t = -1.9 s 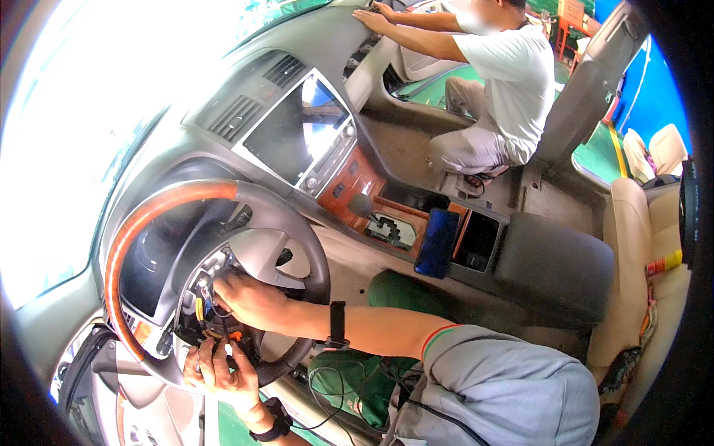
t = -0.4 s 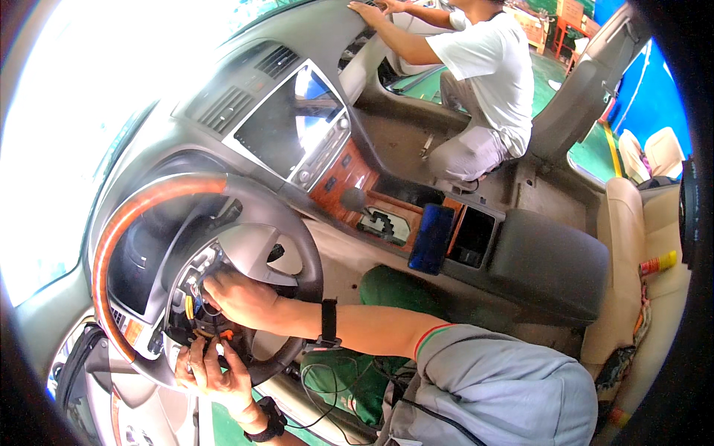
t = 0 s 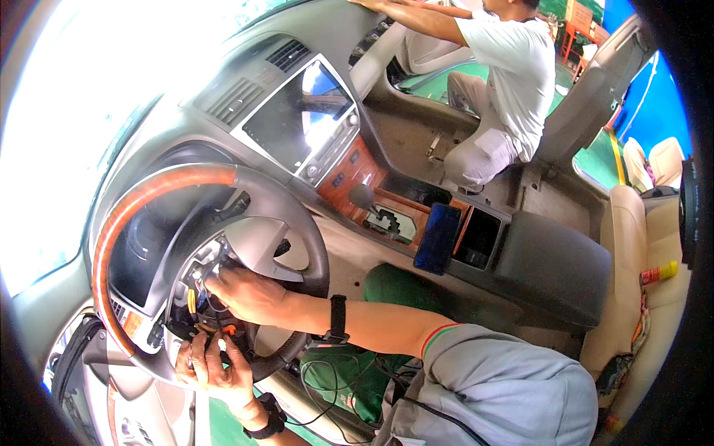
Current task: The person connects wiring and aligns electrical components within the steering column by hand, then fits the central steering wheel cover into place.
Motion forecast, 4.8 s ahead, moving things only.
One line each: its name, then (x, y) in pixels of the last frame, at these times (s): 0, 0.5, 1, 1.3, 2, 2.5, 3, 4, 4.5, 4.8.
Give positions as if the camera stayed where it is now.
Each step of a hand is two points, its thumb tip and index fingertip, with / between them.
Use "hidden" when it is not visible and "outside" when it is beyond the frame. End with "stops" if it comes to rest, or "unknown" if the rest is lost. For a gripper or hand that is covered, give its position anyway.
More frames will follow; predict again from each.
blue wire harness with white connector: (203, 279) (210, 278) (214, 268) (213, 267) (220, 260) (220, 260) (214, 287) (208, 281) stops
right hand: (218, 294)/(215, 282) (223, 285)/(222, 273) (225, 283)/(221, 271) (223, 283)/(220, 272) (275, 295)/(261, 281) (280, 301)/(265, 282) (236, 284)/(228, 274) (223, 273)/(212, 263) (230, 278)/(217, 267) (227, 280)/(217, 261)

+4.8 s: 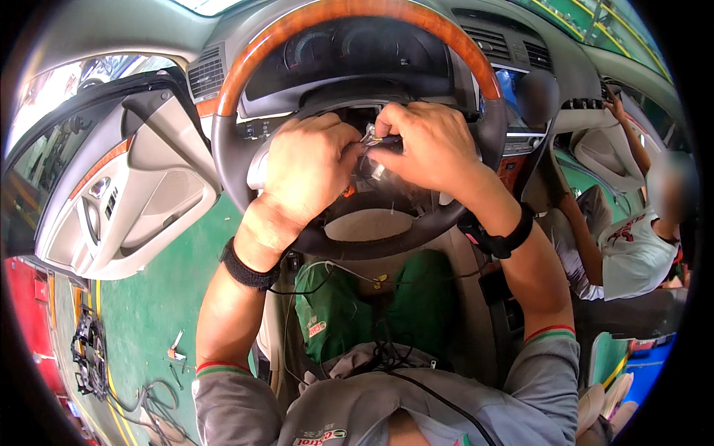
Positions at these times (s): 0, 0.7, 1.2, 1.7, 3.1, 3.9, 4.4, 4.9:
yellow airbag cable with orange plug: hidden hidden hidden (327, 140) (337, 137) (338, 133) (341, 132) hidden
blue wire harness with white connector: (371, 136) (373, 133) (372, 126) (364, 127) (360, 124) (366, 124) (368, 125) (372, 126)
left hand: (357, 150)/(354, 140) (356, 149)/(353, 140) (352, 152)/(352, 132) (275, 111)/(279, 95) (318, 160)/(319, 148) (353, 162)/(353, 153) (358, 151)/(347, 148) (354, 145)/(368, 115)
right hand: (379, 151)/(389, 129) (385, 143)/(392, 129) (377, 144)/(394, 131) (376, 137)/(384, 124) (383, 126)/(382, 118) (385, 129)/(386, 114) (385, 136)/(385, 113) (390, 129)/(392, 121)

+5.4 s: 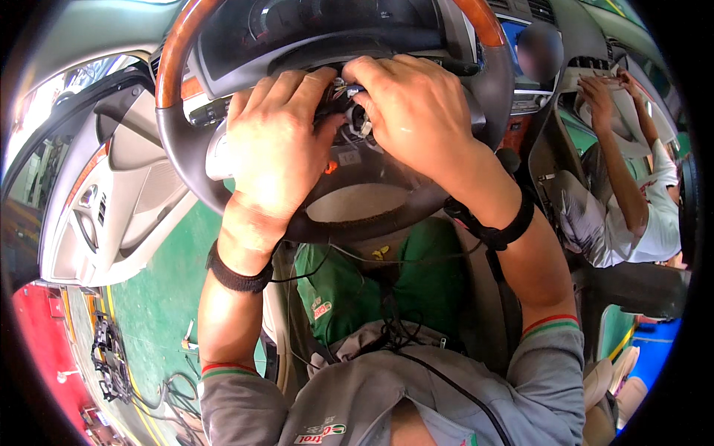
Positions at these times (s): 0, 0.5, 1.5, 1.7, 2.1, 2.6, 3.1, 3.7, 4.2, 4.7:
blue wire harness with white connector: (346, 88) (343, 89) (343, 79) (339, 80) (337, 77) (342, 88) (338, 90) (366, 91) (342, 103) (336, 101)
left hand: (328, 115)/(328, 81) (323, 111)/(329, 80) (327, 124)/(319, 127) (329, 125)/(326, 128) (322, 130)/(327, 119) (330, 110)/(323, 85) (322, 104)/(332, 64) (323, 112)/(321, 89) (319, 119)/(321, 93) (317, 117)/(318, 87)
right hand: (371, 94)/(368, 79) (356, 116)/(365, 82) (358, 85)/(359, 65) (359, 94)/(352, 65) (358, 95)/(349, 65) (359, 94)/(354, 73) (359, 96)/(361, 78) (335, 182)/(342, 154) (341, 120)/(328, 123) (337, 111)/(334, 111)

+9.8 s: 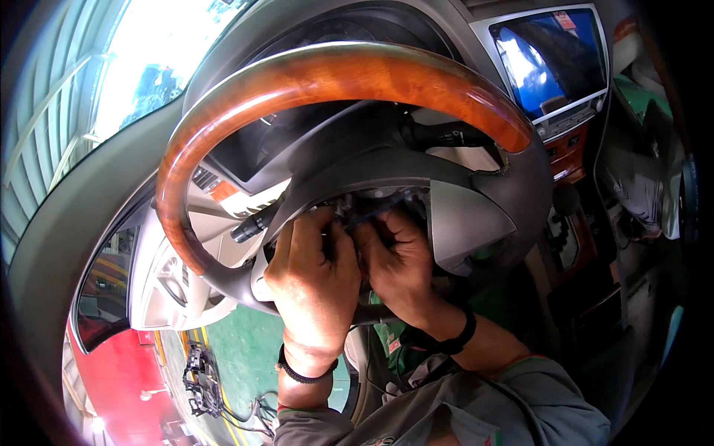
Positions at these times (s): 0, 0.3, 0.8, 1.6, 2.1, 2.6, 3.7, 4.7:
blue wire harness with white connector: (353, 215) (353, 215) (351, 217) (357, 217) (358, 218) (358, 222) (353, 203) (350, 195)
left hand: (334, 226)/(329, 215) (333, 222)/(327, 208) (336, 220)/(328, 216) (341, 219)/(334, 215) (342, 220)/(329, 227) (348, 231)/(335, 213) (350, 234)/(343, 219) (356, 237)/(340, 201)
right hand: (356, 226)/(349, 209) (355, 224)/(349, 215) (361, 221)/(356, 210) (360, 246)/(352, 231) (368, 245)/(355, 229) (375, 239)/(358, 231) (362, 212)/(362, 231) (367, 176)/(349, 139)

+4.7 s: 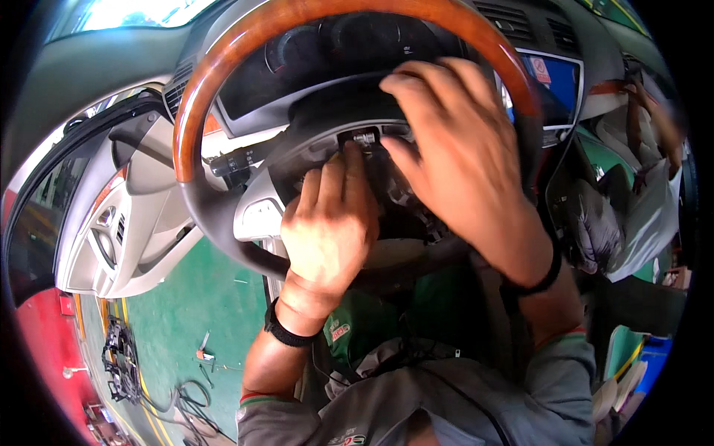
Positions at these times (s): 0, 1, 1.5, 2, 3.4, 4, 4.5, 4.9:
left hand: (357, 185)/(354, 143) (356, 184)/(363, 139) (337, 265)/(347, 228) (290, 281)/(271, 252) (234, 181)/(191, 158) (235, 172)/(195, 157) (234, 174)/(194, 160) (228, 176)/(192, 163)
right hand: (401, 118)/(403, 80) (386, 132)/(381, 103) (392, 130)/(383, 97) (382, 136)/(386, 92) (383, 148)/(395, 104) (351, 228)/(363, 198) (356, 253)/(363, 225) (384, 219)/(396, 207)

